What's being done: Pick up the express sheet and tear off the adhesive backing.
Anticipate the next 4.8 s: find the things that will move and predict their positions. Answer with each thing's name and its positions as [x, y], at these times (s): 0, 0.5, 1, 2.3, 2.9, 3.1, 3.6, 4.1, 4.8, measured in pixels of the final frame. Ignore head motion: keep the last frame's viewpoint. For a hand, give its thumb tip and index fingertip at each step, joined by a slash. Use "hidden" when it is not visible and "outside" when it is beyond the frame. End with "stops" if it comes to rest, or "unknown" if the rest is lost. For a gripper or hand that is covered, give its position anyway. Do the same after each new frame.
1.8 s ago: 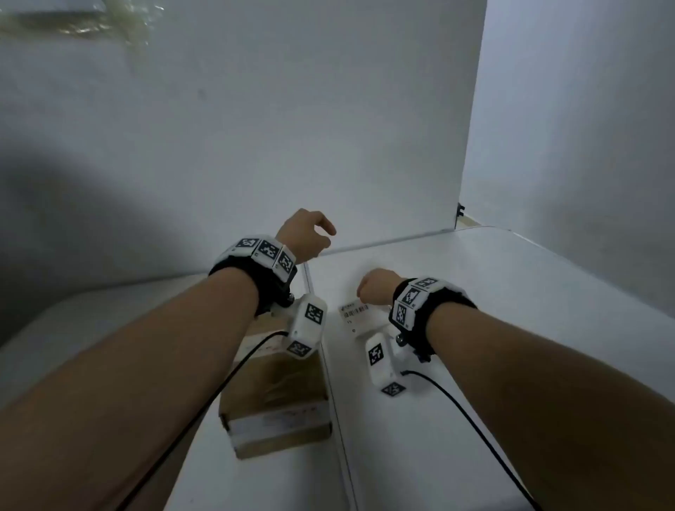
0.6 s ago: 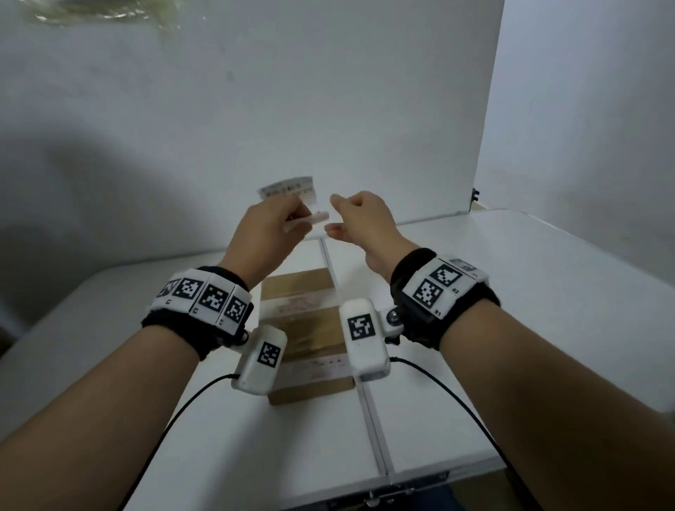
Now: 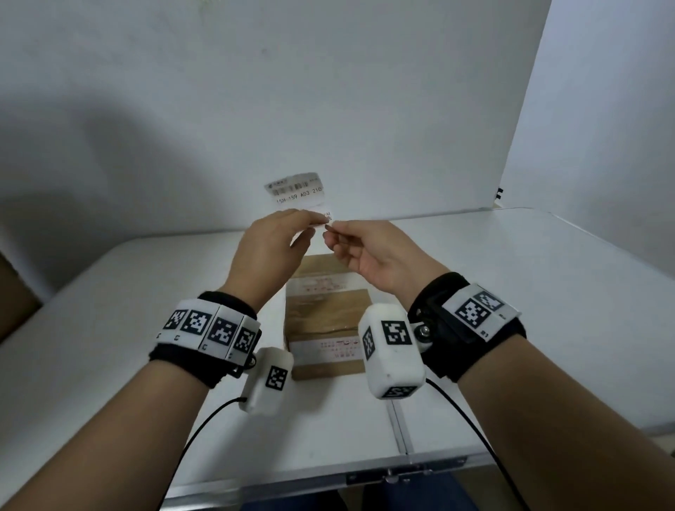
white barcode express sheet: [298, 197] [304, 209] [314, 217] [320, 234] [324, 241] stops
left hand: [310, 231]/[324, 220] [314, 238]/[329, 227] [310, 242]/[327, 234] [324, 246]/[323, 249] [324, 254]/[321, 256] stops
right hand: [333, 225]/[328, 228] [332, 235]/[328, 235] [336, 239]/[331, 243] [328, 248]/[322, 253] [330, 256]/[323, 259] [329, 255]/[325, 262] [329, 261]/[325, 262] [337, 262]/[333, 266] [334, 262]/[331, 266]

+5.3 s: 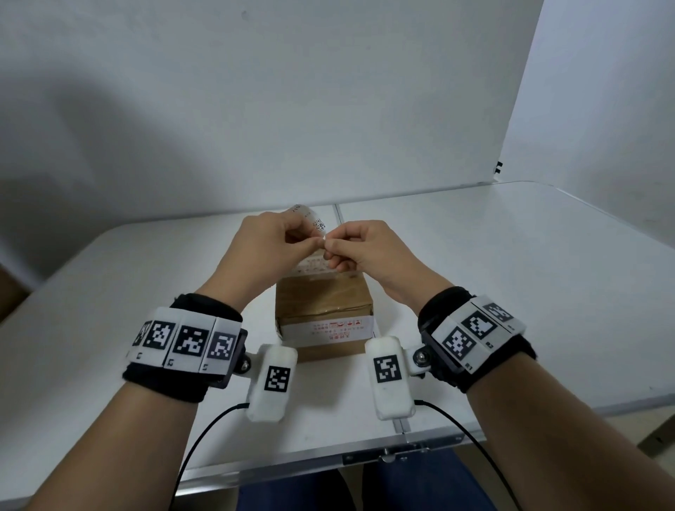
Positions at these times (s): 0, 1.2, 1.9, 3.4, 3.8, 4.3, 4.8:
white barcode express sheet: [312, 219] [311, 255] [319, 240] [325, 218] [327, 223] [326, 234] [326, 245]
left hand: [324, 240]/[320, 239] [314, 226]/[320, 238] [313, 239]/[314, 237] [332, 240]/[338, 234] [342, 245]/[341, 243] [338, 250]/[332, 251] [322, 231]/[326, 231]
right hand: [327, 245]/[321, 246] [330, 234]/[330, 236] [335, 227]/[336, 224] [341, 242]/[339, 246] [343, 247]/[338, 252] [343, 257]/[338, 262] [356, 253]/[357, 261]

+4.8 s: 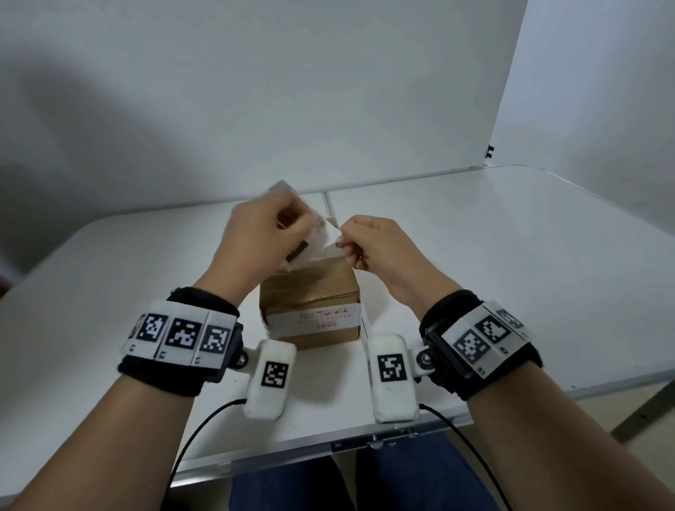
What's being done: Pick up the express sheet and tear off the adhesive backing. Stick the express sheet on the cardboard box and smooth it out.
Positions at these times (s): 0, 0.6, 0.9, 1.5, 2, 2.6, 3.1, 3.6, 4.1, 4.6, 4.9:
white barcode express sheet: [310, 232] [309, 227] [330, 245] [343, 235] [340, 235] [335, 248] [330, 247] [336, 239] [333, 244] [330, 244] [329, 240]
left hand: [306, 217]/[310, 217] [290, 224]/[291, 230] [312, 221]/[313, 223] [306, 219]/[311, 222] [307, 226]/[309, 230] [310, 221]/[321, 225] [308, 224]/[315, 229] [313, 226]/[319, 229] [310, 226]/[318, 232] [319, 230]/[318, 238] [313, 232]/[307, 239]
right hand: [341, 240]/[342, 247] [372, 215]/[358, 210] [334, 205]/[330, 187] [352, 201]/[353, 200] [340, 205]/[343, 192] [319, 222]/[304, 221] [323, 220]/[296, 222] [323, 223]/[312, 219] [311, 220]/[311, 220] [325, 225]/[321, 228] [331, 222]/[332, 227]

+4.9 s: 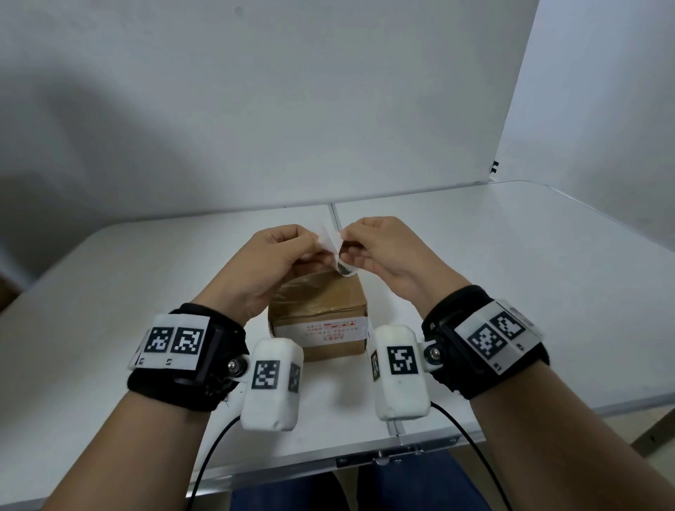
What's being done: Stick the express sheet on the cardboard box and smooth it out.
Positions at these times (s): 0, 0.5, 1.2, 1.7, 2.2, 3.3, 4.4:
white barcode express sheet: [337, 253] [337, 250] [333, 252] [334, 254] [332, 268] [324, 225] [346, 211]
translucent adhesive backing paper: hidden hidden hidden hidden hidden [263, 213] [238, 281]
left hand: [323, 245]/[317, 252] [312, 237]/[307, 232] [323, 229]/[315, 231] [313, 229]/[310, 229] [328, 223]/[318, 231] [240, 199]/[236, 208] [194, 259]/[203, 240]
right hand: [340, 235]/[341, 241] [338, 238]/[333, 224] [329, 220]/[332, 236] [335, 222]/[331, 231] [327, 210]/[324, 237] [357, 208]/[356, 232] [385, 204]/[384, 215]

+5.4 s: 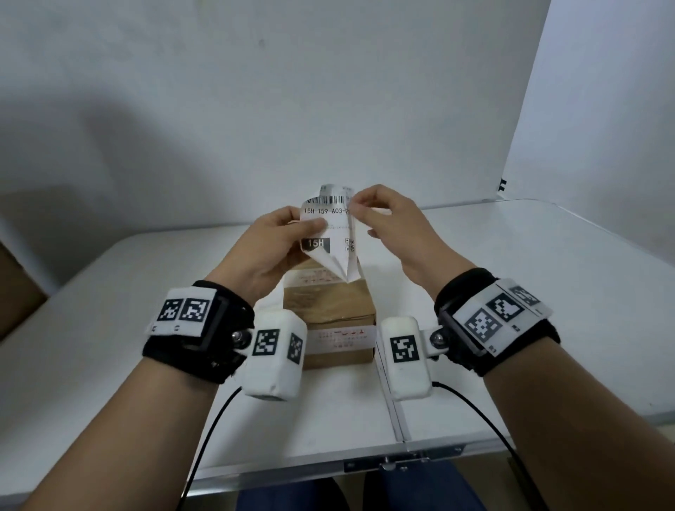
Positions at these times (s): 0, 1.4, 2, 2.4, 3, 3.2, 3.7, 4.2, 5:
white barcode express sheet: [330, 228] [329, 266] [329, 272] [331, 270] [330, 274] [329, 276] [329, 276] [330, 275] [322, 285]
left hand: [323, 225]/[318, 221] [308, 273]/[317, 265] [308, 277]/[317, 270] [306, 276]/[315, 272] [315, 279]/[316, 274] [315, 280]/[316, 273] [315, 281]/[316, 273] [315, 279]/[319, 273] [313, 285]/[300, 260]
right hand: [350, 203]/[352, 206] [343, 275]/[336, 258] [345, 281]/[338, 260] [344, 281]/[342, 276] [341, 286]/[326, 279] [337, 284]/[321, 278] [344, 272]/[322, 262] [356, 265]/[347, 260] [320, 276]/[304, 266]

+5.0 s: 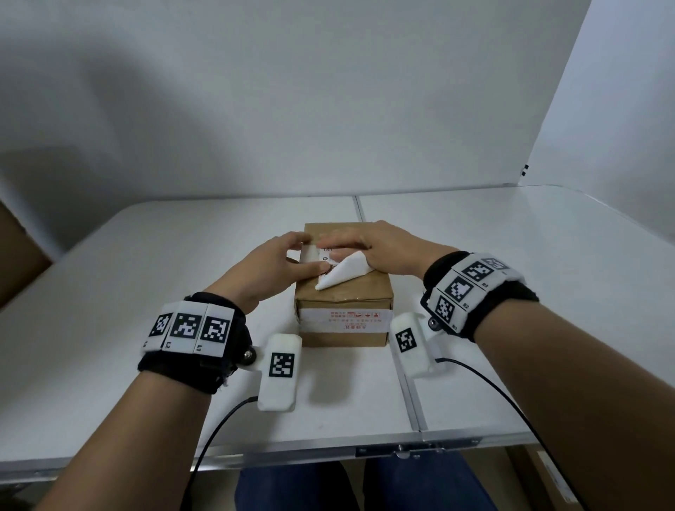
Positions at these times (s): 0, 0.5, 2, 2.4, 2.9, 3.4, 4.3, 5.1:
white barcode express sheet: [339, 264] [340, 261] [351, 254] [352, 245] [357, 233] [360, 236] stops
brown taped cardboard box: [343, 286] [343, 286] [343, 286] [352, 275] [362, 261] [363, 264] [354, 259] [358, 263]
left hand: [330, 264]/[315, 236] [329, 261]/[313, 235] [329, 251]/[315, 229] [331, 244]/[315, 227] [334, 241]/[329, 227] [335, 240]/[323, 223] [331, 241]/[318, 226] [330, 237]/[326, 229]
right hand: [337, 254]/[320, 243] [339, 244]/[320, 238] [424, 285]/[363, 272] [413, 268]/[370, 263] [425, 273]/[378, 241] [403, 275]/[379, 239] [356, 294]/[342, 243] [384, 299]/[376, 246]

